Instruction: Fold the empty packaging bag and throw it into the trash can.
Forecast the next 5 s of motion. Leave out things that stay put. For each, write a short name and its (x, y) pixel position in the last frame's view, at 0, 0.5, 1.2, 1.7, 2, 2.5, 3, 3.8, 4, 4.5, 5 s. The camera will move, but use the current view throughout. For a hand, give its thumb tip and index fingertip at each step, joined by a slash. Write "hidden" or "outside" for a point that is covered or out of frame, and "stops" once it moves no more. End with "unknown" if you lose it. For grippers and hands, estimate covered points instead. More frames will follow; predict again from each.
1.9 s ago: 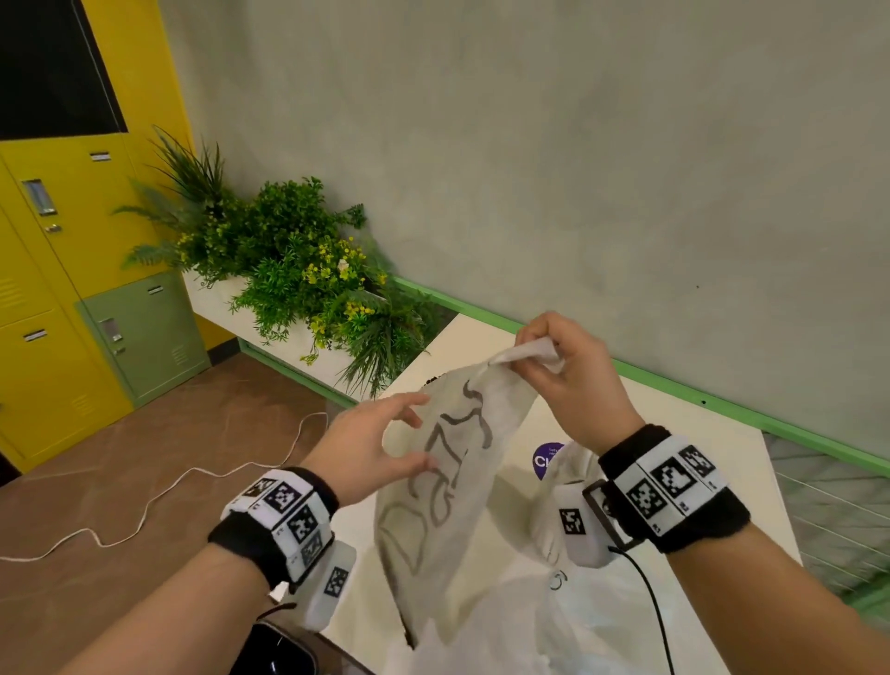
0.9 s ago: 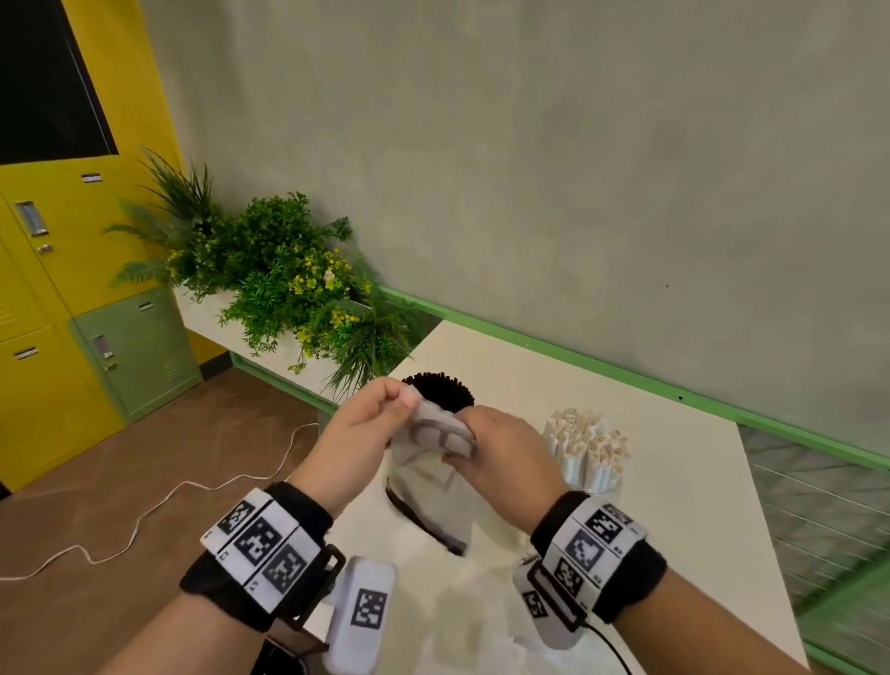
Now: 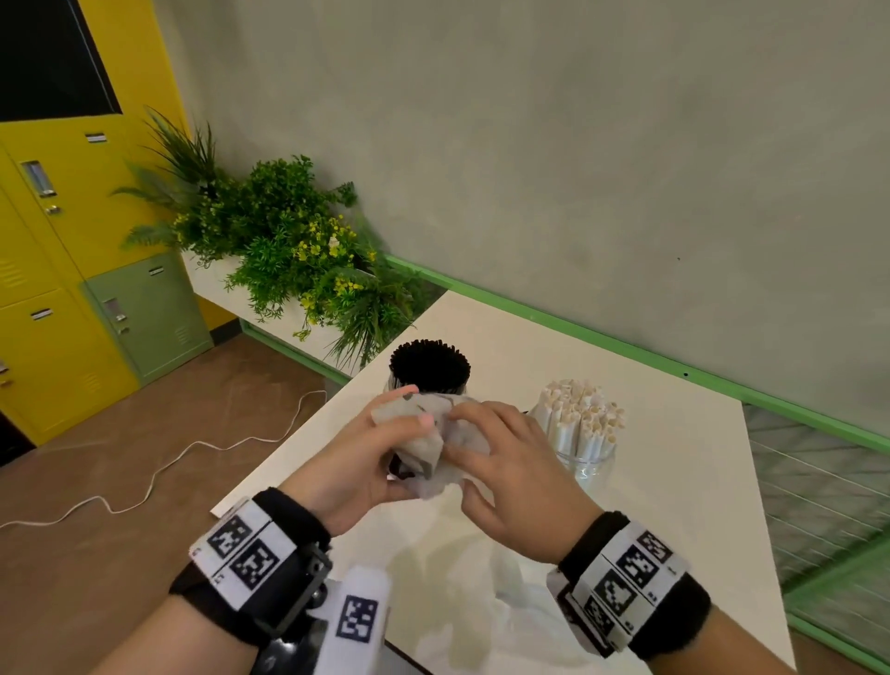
translucent packaging bag with dark lettering: (434, 443) (393, 419) (248, 462) (256, 569) (260, 607) (263, 650) stops
clear plastic bag with small circled mark: (528, 587) (528, 587) (528, 587) (528, 587) (528, 587) (528, 587) (528, 587) (608, 573) (594, 605) (548, 614) (579, 604)
left hand: (426, 425)/(430, 392) (387, 418)/(393, 410) (274, 460)/(272, 445) unknown
right hand: (463, 480)/(440, 453) (371, 452)/(389, 408) (248, 489)/(259, 444) unknown

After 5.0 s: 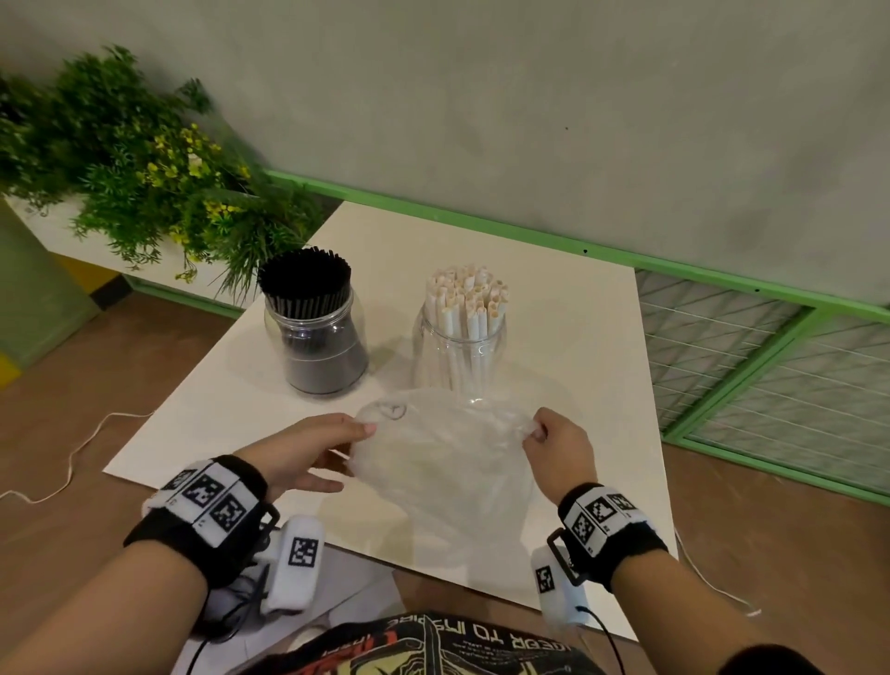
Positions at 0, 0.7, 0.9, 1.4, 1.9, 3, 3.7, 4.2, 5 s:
clear plastic bag with small circled mark: (448, 459) (406, 407) (399, 417) (412, 396) (367, 390) (345, 472) (354, 480) (357, 487) (346, 487)
left hand: (379, 430)/(372, 443) (287, 367)/(289, 368) (266, 376)/(266, 347) (376, 325)/(362, 340) (187, 269)/(206, 286) (303, 499)/(304, 517) (295, 529)/(283, 550) (337, 574)/(338, 587) (264, 616)/(260, 604)
right hand: (537, 435)/(542, 445) (535, 399)/(497, 361) (503, 385)/(476, 391) (474, 398)/(490, 319) (522, 350)/(525, 377) (423, 491)/(424, 500) (441, 500)/(455, 459) (412, 581)/(400, 520) (439, 569)/(425, 513)

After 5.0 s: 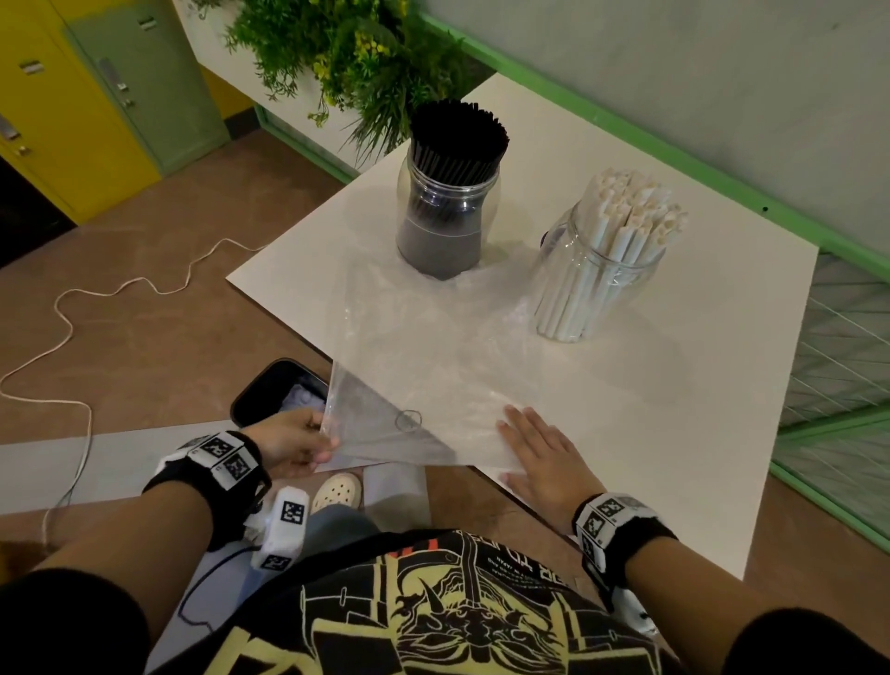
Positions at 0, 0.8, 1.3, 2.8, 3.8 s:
clear plastic bag with small circled mark: (431, 369) (430, 402) (425, 361) (434, 329) (435, 316)
left hand: (337, 449)/(334, 438) (337, 371)/(326, 315) (328, 336)/(317, 311) (394, 281)/(390, 270) (435, 329)/(422, 343)
right hand: (502, 474)/(499, 420) (504, 406)/(504, 335) (519, 314)/(528, 309) (448, 358)/(467, 318) (406, 301)/(435, 284)

